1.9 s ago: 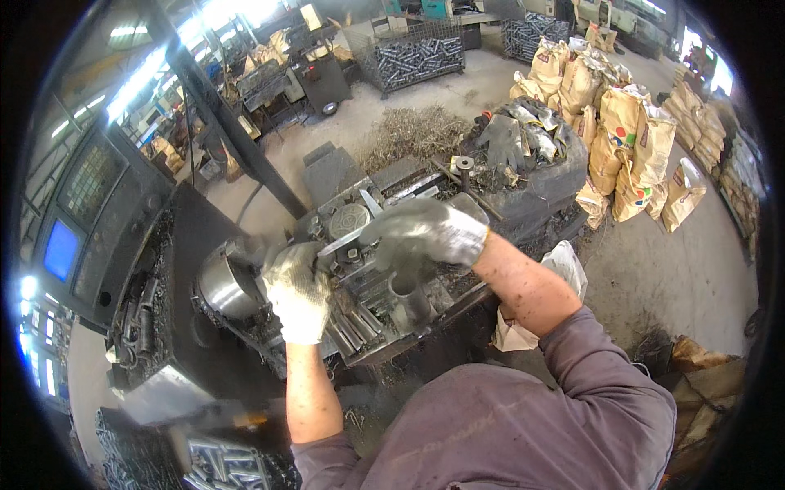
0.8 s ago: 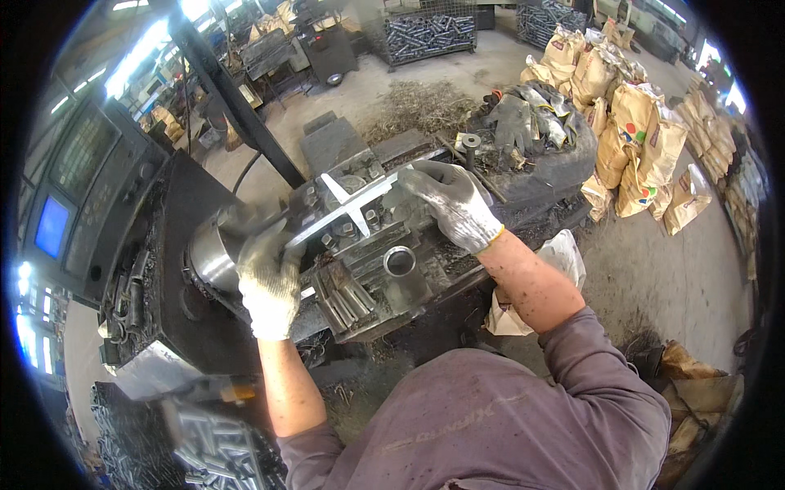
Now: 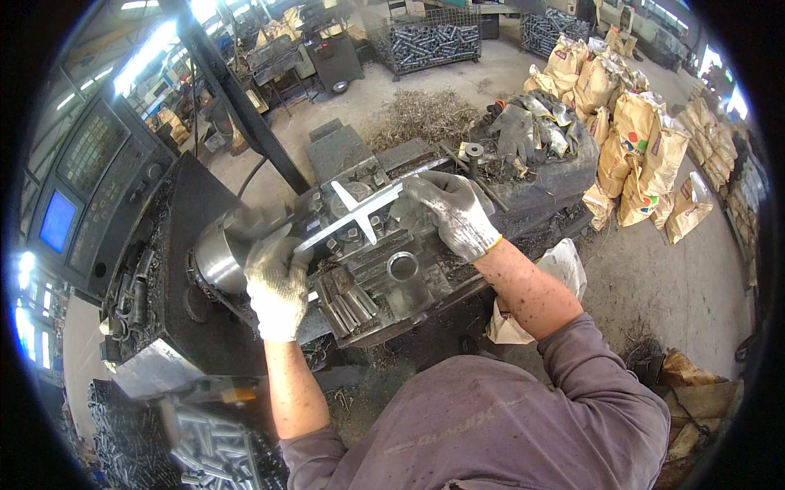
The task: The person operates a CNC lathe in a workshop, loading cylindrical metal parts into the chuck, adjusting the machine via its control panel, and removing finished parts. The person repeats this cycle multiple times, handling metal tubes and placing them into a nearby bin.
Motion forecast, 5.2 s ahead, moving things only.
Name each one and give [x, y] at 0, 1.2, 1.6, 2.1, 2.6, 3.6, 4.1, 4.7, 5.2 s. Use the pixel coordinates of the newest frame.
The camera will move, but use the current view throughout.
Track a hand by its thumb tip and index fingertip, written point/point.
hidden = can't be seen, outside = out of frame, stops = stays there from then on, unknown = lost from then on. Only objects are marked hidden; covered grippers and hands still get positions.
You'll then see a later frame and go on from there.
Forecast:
steel depth caliper: [358, 213] [408, 191] [458, 167] [403, 251] stops
left hand: [303, 251]/[298, 249] [361, 242]/[355, 235] [403, 275]/[363, 239] [430, 270]/[365, 236] [429, 260]/[399, 238] [436, 264]/[400, 242] [438, 266]/[396, 242] [436, 270]/[396, 242] [426, 264]/[391, 242]
right hand: [408, 180]/[397, 186] [411, 171]/[411, 163] [456, 146]/[456, 139] [398, 260]/[405, 252] [401, 259]/[410, 250] [398, 250]/[408, 238] [398, 248]/[407, 236] [399, 260]/[410, 244] [397, 258]/[404, 245]

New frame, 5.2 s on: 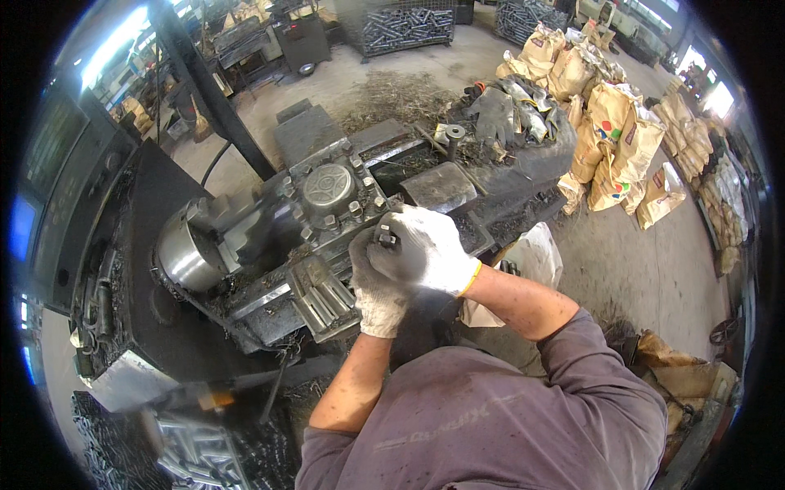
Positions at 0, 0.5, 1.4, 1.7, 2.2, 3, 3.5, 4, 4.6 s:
steel depth caliper: [386, 236] [382, 236] [382, 229] [437, 185] [364, 156] [352, 164] [354, 168] stops
hollow metal tube: hidden hidden [380, 261] [395, 273] stops
left hand: [408, 252]/[370, 229] [407, 255]/[367, 228] [402, 253]/[352, 220] [382, 232]/[367, 202] [282, 198]/[273, 189] [273, 212]/[267, 203] [273, 215]/[270, 205] [283, 211]/[272, 204] [289, 210]/[273, 205]
right hand: [379, 247]/[386, 233] [376, 248]/[384, 236] [375, 243]/[383, 235] [454, 168]/[449, 143] [394, 136]/[372, 126] [376, 146]/[356, 137] [378, 155]/[359, 140] [377, 163]/[362, 141] [374, 160]/[361, 142]

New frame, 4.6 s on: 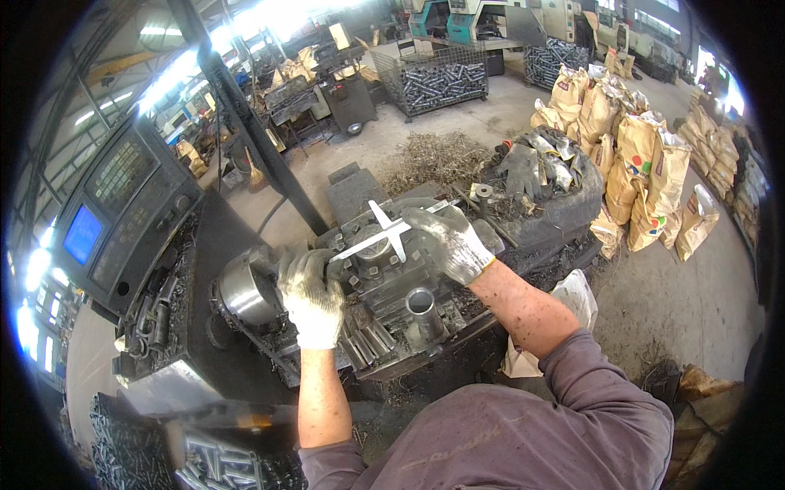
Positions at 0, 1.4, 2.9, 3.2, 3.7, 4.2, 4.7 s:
hollow metal tube: [423, 314] [425, 311] [421, 369] [428, 377] [427, 375] [427, 372] [410, 368]
double-ended steel plug gauge: [482, 200] [482, 200] [472, 299] [470, 299] [442, 295] [447, 302] [463, 329]
left hand: [339, 260]/[327, 255] [417, 345]/[385, 322] [432, 352]/[439, 349] [433, 354]/[444, 358] [421, 346]/[437, 354] [420, 350]/[441, 355] [421, 389]/[401, 365]
right hand: [406, 222]/[397, 206] [550, 161]/[545, 161] [437, 303]/[439, 303] [423, 319]/[420, 309] [411, 307]/[412, 306] [415, 312]/[417, 309] [462, 333]/[466, 327]

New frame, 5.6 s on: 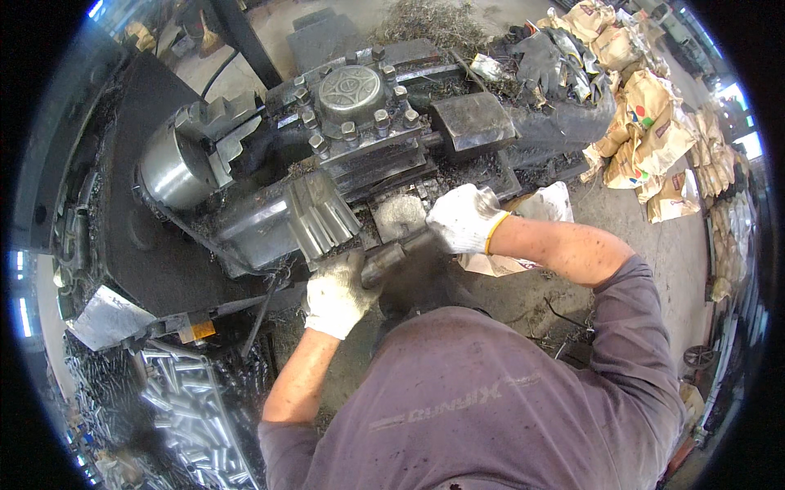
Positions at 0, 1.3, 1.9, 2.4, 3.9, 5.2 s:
double-ended steel plug gauge: [444, 224] [421, 178] [433, 178] [450, 180] [445, 215] [473, 207]
left hand: [379, 286]/[360, 261] [382, 235]/[401, 244] [382, 241]/[400, 246] [397, 287]/[372, 254] [379, 290]/[360, 255] [375, 294]/[356, 270]
right hand: [445, 232]/[448, 225] [386, 188]/[388, 174] [398, 189]/[399, 189] [426, 197]/[438, 198] [451, 208]/[461, 202] [482, 215]/[487, 209]

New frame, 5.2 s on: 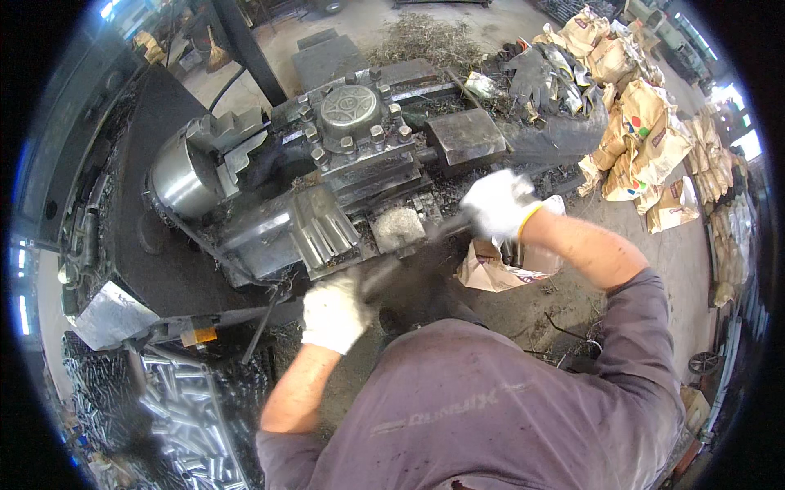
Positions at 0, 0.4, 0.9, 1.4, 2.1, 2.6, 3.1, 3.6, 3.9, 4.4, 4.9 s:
hollow metal tube: [374, 279] [397, 288] [392, 284] [387, 281] [388, 276] [391, 276] [415, 270] [383, 271] [364, 255] [360, 248] [369, 257]
double-ended steel plug gauge: [466, 218] [437, 183] [424, 190] [429, 189] [445, 238] [450, 240] [488, 242] [532, 208] [524, 195] [407, 194] [403, 201]
left hand: [373, 303]/[354, 279] [407, 253]/[411, 263] [376, 245]/[396, 257] [380, 255]/[398, 260] [393, 299]/[377, 265] [390, 298]/[373, 272] [402, 297]/[396, 259] [375, 296]/[366, 262] [385, 282]/[362, 256] [393, 275]/[381, 257] [380, 267]/[358, 236]
right hand: [475, 225]/[480, 219] [402, 187]/[402, 182] [383, 199]/[381, 194] [395, 199]/[401, 200] [450, 237]/[454, 231] [450, 244]/[454, 237] [487, 253]/[494, 240] [537, 217]/[546, 214] [513, 209]/[520, 201] [380, 208]/[379, 197] [390, 222]/[393, 197]

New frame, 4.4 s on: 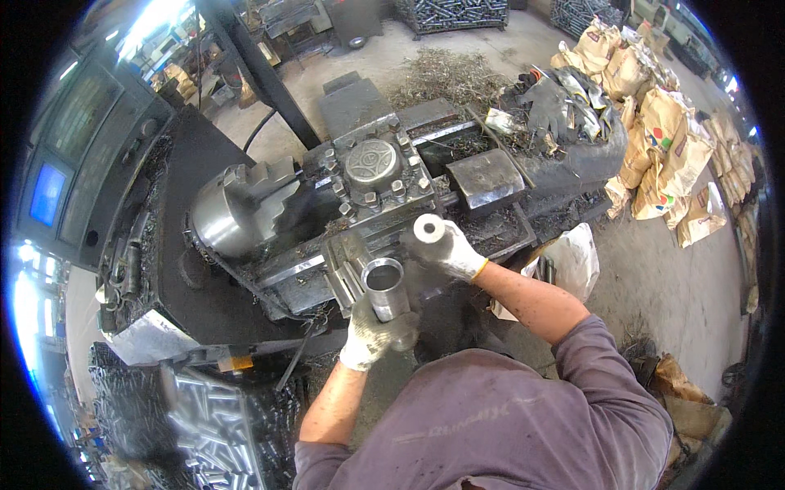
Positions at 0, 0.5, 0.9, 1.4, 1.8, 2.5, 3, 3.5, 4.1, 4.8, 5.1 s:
hollow metal tube: [386, 292] [395, 299] [407, 300] [514, 303] [563, 276] hidden hidden hidden hidden hidden hidden
left hand: [417, 316]/[406, 299] [405, 308]/[385, 280] [396, 311]/[386, 281] [471, 320]/[464, 287] [449, 299]/[452, 290] [194, 276]/[186, 271] [186, 267]/[178, 276] [189, 267]/[183, 282] stops
right hand: [407, 252]/[406, 241] [416, 264]/[419, 240] [461, 295]/[456, 252] [541, 303]/[544, 285] [574, 283]/[576, 285] [421, 159]/[407, 135] [138, 180]/[133, 170] [131, 158]/[128, 153] [126, 156]/[123, 153] [109, 223]/[109, 216] [103, 233]/[103, 228]

